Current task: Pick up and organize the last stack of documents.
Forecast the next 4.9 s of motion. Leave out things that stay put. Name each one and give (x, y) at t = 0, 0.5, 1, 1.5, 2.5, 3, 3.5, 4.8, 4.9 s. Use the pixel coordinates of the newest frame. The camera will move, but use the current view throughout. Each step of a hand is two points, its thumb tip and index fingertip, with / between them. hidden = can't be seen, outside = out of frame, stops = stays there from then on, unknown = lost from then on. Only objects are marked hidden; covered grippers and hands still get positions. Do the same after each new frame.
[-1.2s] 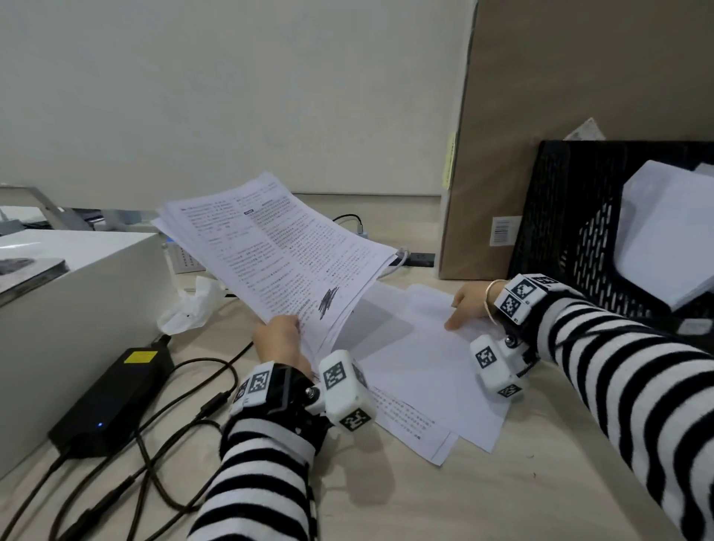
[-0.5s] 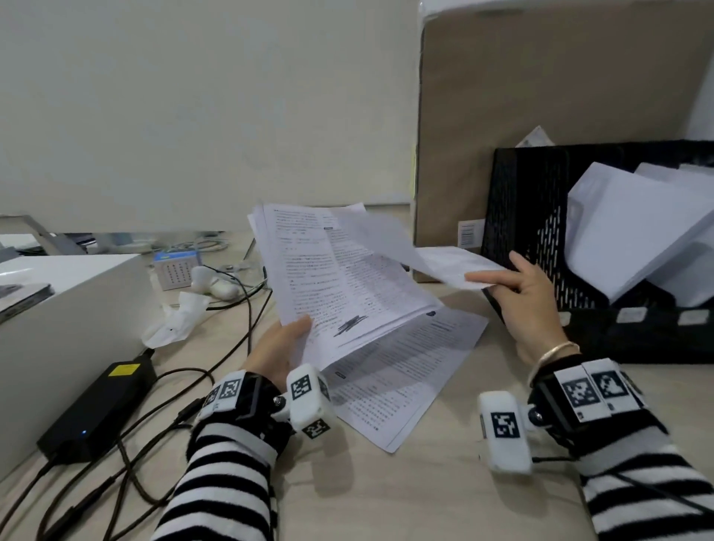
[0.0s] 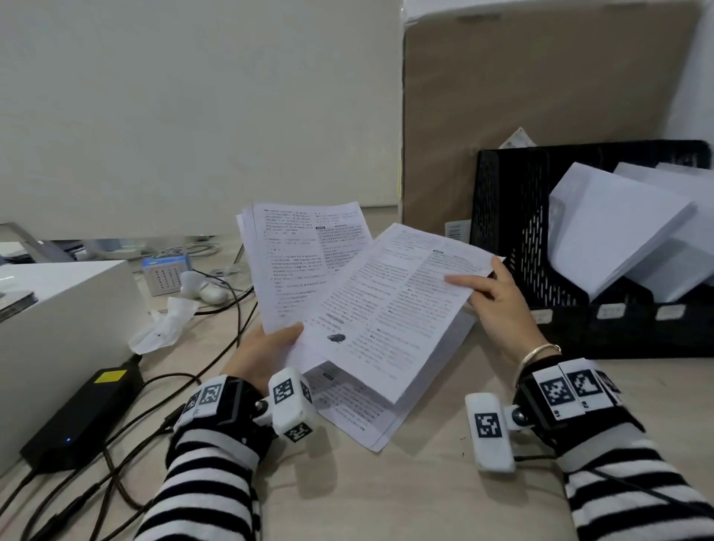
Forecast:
stack of printed papers: (299, 259) (273, 253) (286, 283) (282, 290) (240, 279) (359, 302) (377, 295) (394, 282) (390, 296)
printed paper sheet: (396, 303) (382, 278) (365, 269) (287, 283) (243, 275) hidden hidden hidden hidden
printed paper sheet: (374, 402) (374, 402) (374, 402) (374, 402) (386, 235) (366, 286) (373, 295) (392, 288) (386, 303)
left hand: (300, 324)/(308, 318) (304, 311)/(298, 299) (301, 301)/(321, 316) (277, 325)/(282, 319) (252, 318)/(252, 307) (342, 315)/(345, 316) (376, 347)/(380, 329) (331, 306)/(322, 299) (330, 312)/(324, 302)
right hand: (461, 285)/(445, 271) (421, 325)/(412, 314) (436, 319)/(423, 312) (438, 313)/(431, 307) (466, 281)/(465, 277) (417, 321)/(416, 327) (406, 326)/(400, 315) (458, 300)/(457, 288) (453, 311)/(451, 297)

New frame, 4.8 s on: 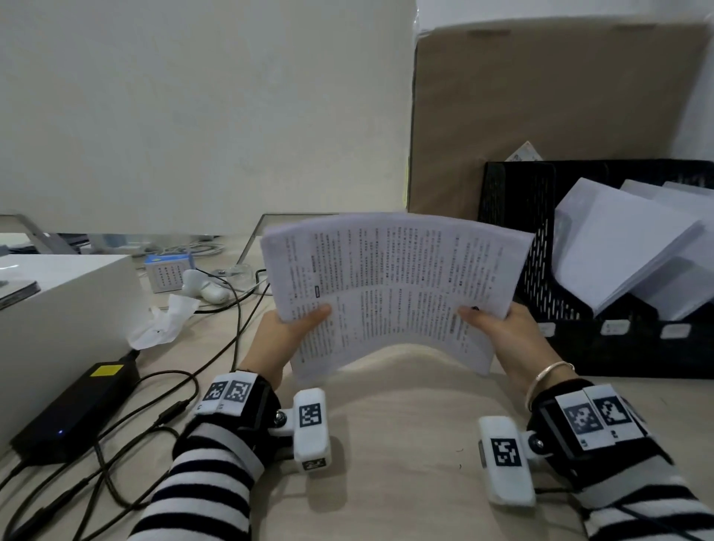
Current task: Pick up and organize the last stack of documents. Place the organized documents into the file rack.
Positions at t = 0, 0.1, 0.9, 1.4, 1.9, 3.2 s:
stack of printed papers: (396, 288) (391, 302) (438, 255) (504, 201) (556, 103) (550, 211)
printed paper sheet: (396, 288) (390, 303) (493, 250) outside hidden hidden
left hand: (332, 310)/(323, 302) (330, 315)/(325, 305) (345, 283)/(354, 288) (472, 194)/(501, 192) (544, 142)/(527, 142) (578, 234)/(532, 204)
right hand: (459, 310)/(460, 297) (454, 320)/(453, 306) (481, 318)/(471, 309) (571, 292)/(588, 265) (554, 259)/(543, 223) (560, 284)/(557, 300)

